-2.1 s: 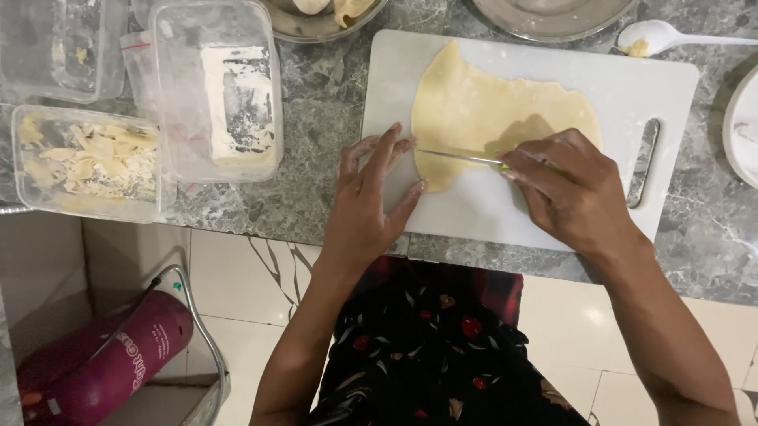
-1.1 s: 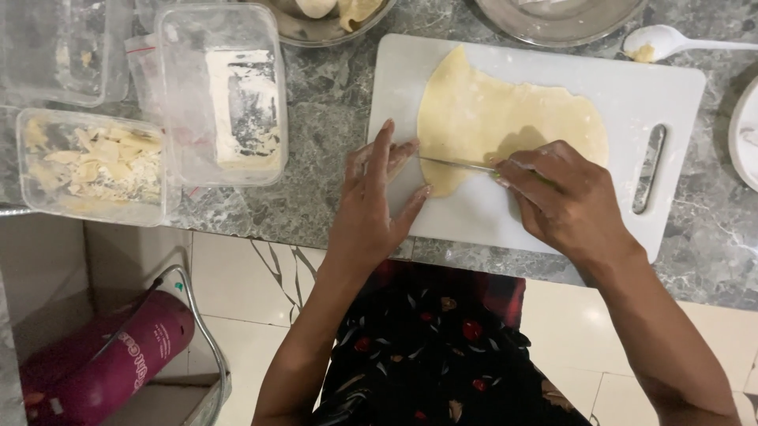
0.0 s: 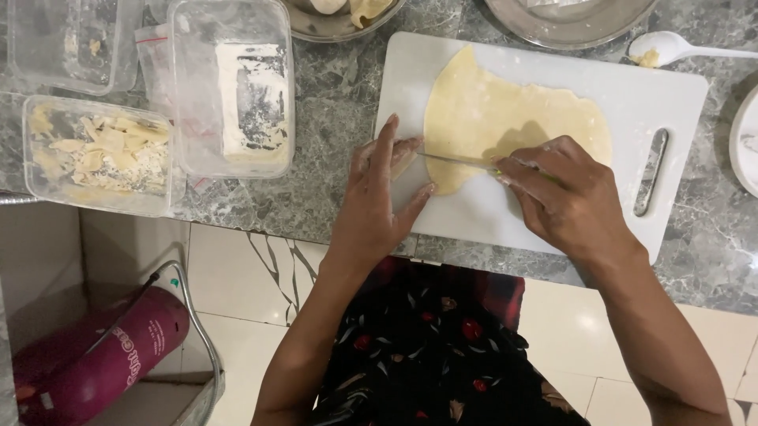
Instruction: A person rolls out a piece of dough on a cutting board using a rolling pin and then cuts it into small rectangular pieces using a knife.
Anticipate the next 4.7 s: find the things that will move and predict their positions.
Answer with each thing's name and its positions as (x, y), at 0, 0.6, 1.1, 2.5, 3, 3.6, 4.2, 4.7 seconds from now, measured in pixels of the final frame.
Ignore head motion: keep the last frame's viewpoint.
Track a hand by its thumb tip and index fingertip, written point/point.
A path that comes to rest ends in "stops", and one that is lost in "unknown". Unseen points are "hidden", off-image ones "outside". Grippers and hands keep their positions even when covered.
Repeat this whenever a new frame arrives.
green-handled knife: (497, 168) (490, 166) (628, 190) (708, 202) (709, 199) (662, 152) (698, 97) (664, 144)
large rolled dough sheet: (514, 129) (514, 129) (514, 129) (521, 131) (521, 129) (528, 132) (572, 147) (600, 166)
left hand: (433, 188)/(393, 122) (434, 188)/(392, 119) (453, 201)/(435, 145) (473, 115)/(443, 100) (480, 115)/(457, 45) (485, 120)/(495, 79) (626, 182)/(664, 141) outside
right hand: (510, 169)/(501, 170) (507, 168)/(489, 167) (641, 194)/(642, 191) (712, 213)/(720, 201) (714, 211)/(723, 195) (617, 175)/(640, 170) (624, 157)/(651, 92) (605, 196)/(614, 185)

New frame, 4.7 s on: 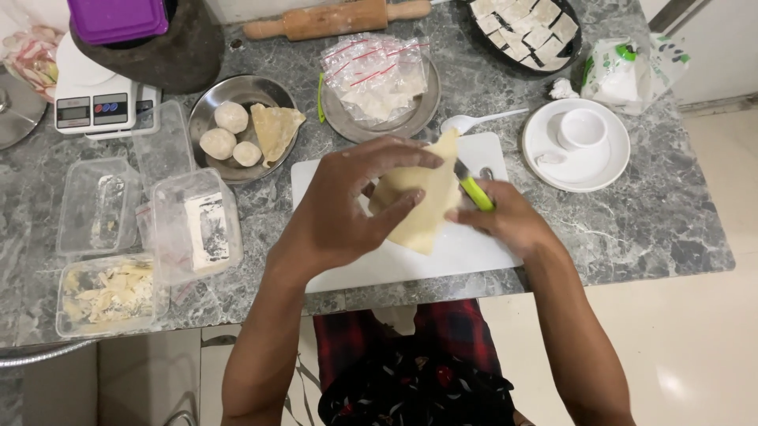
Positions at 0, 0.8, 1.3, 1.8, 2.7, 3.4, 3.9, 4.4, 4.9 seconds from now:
green-handled knife: (463, 175) (476, 212) (473, 212) (474, 213) (481, 212) (437, 190) (423, 187) (420, 190) (418, 191)
large rolled dough sheet: (420, 199) (415, 217) stops
left hand: (425, 195)/(435, 161) (379, 185)/(388, 163) (378, 175)/(380, 145) (359, 192)/(345, 143) (421, 225)/(401, 176) (414, 212)/(388, 170) stops
right hand: (445, 217)/(453, 210) (455, 245)/(474, 211) (455, 240)/(473, 209) (457, 244)/(473, 214) (457, 240)/(477, 217) (447, 207)/(456, 199) (430, 205)/(441, 202) (422, 206)/(435, 199) (422, 207)/(428, 195)

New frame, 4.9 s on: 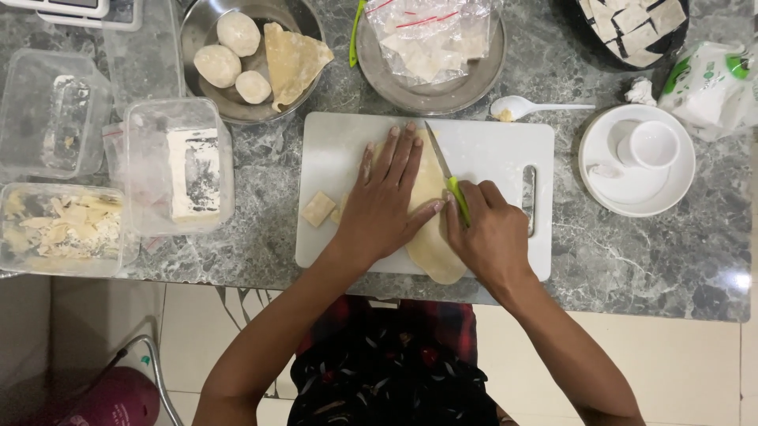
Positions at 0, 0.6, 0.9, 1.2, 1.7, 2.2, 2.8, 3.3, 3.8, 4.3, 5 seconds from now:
green-handled knife: (450, 178) (447, 175) (448, 174) (447, 174) (447, 174) (447, 176) (519, 196) (506, 232) (505, 227) stops
right hand: (451, 197)/(460, 184) (454, 199)/(451, 173) (455, 199)/(448, 173) (455, 198)/(448, 170) (454, 197)/(449, 168) (457, 202)/(450, 173) (523, 218)/(528, 191) (513, 253)/(514, 233) (509, 247)/(512, 228) (509, 247)/(516, 227) (513, 245)/(518, 224)

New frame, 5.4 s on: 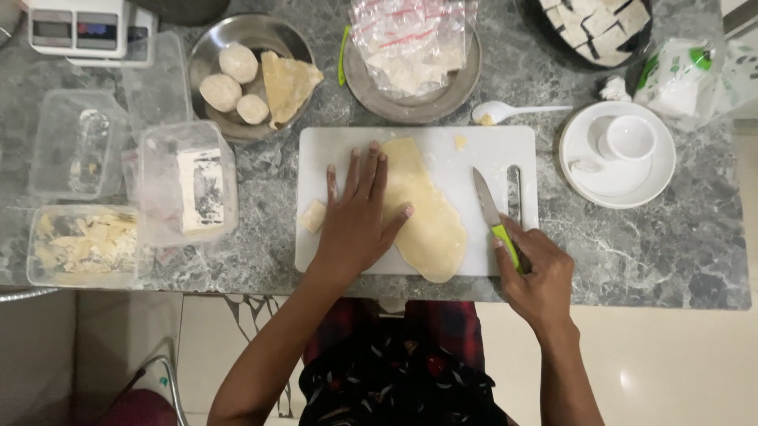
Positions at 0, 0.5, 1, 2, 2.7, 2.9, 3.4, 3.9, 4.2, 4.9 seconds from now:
pointed triangular dough scrap: (337, 220) (337, 220) (337, 220) (341, 217) (340, 211) (335, 203) (328, 180) (329, 174) stops
left hand: (411, 209)/(384, 157) (373, 198)/(325, 150) (348, 241)/(338, 185) (342, 235)/(338, 208) (341, 220)/(349, 200) (339, 196)/(340, 184) (324, 160)/(323, 153) (322, 150)/(320, 144) (324, 141)/(323, 137) (322, 156)/(326, 144)

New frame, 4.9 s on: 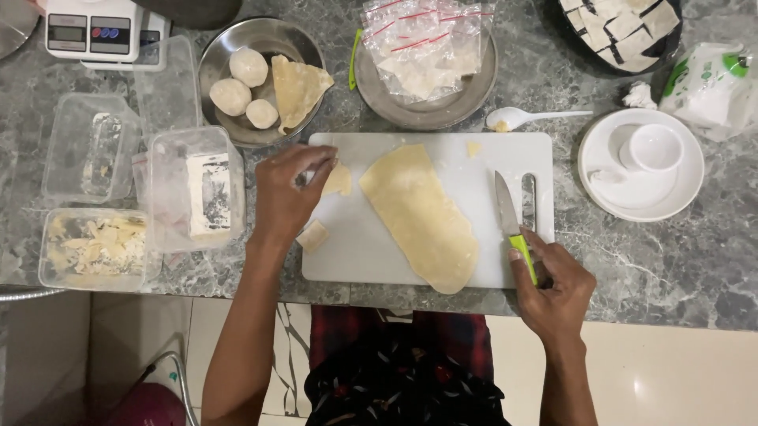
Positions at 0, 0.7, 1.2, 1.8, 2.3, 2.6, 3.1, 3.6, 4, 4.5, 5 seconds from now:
green-handled knife: (515, 233) (517, 232) (517, 232) (517, 232) (519, 234) (518, 233) (518, 234) (518, 234) (486, 222) (478, 228) (477, 235)
left hand: (332, 163)/(337, 151) (329, 168)/(340, 164) (338, 163)/(346, 163) (332, 164)/(339, 142) (337, 172)/(323, 134) (334, 170)/(323, 135) (335, 176)/(315, 123) (339, 179)/(324, 136) (370, 194)/(383, 160) (452, 237)/(435, 174) (453, 235)/(440, 175)
right hand: (515, 251)/(523, 232) (517, 251)/(526, 233) (515, 251)/(524, 231) (517, 251)/(525, 231) (516, 251)/(526, 231) (517, 250)/(526, 230) (517, 251)/(525, 231) (515, 251)/(525, 233) (493, 240)/(492, 220) (487, 242)/(481, 224) (484, 251)/(480, 234)

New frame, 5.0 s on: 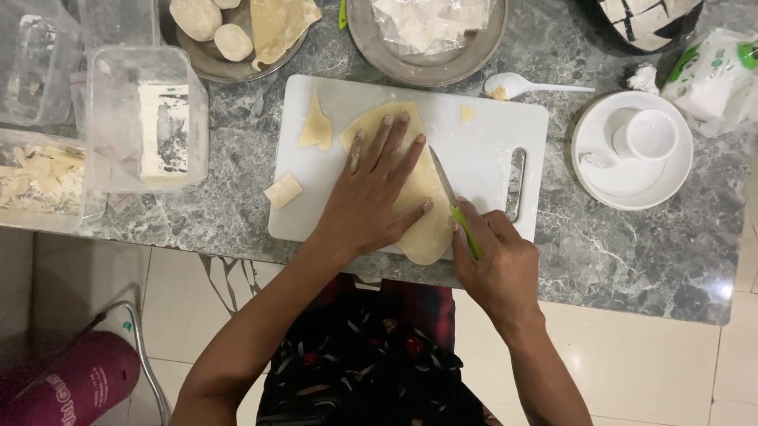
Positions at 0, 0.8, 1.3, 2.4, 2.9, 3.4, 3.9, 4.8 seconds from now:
green-handled knife: (456, 207) (453, 207) (453, 206) (461, 221) (464, 229) (467, 235) (469, 245) (494, 203)
thin dough sliver: hidden hidden hidden hidden hidden hidden (449, 192) (483, 162)
left hand: (431, 205)/(425, 138) (432, 203)/(423, 136) (431, 205)/(417, 135) (431, 204)/(416, 133) (433, 203)/(414, 132) (435, 203)/(416, 132) (433, 206)/(415, 132) (382, 166)/(367, 96)
right hand: (461, 224)/(460, 206) (461, 228)/(457, 209) (464, 230)/(456, 207) (471, 244)/(464, 222) (475, 254)/(466, 227) (474, 260)/(468, 231) (482, 271)/(472, 243) (497, 226)/(493, 203)

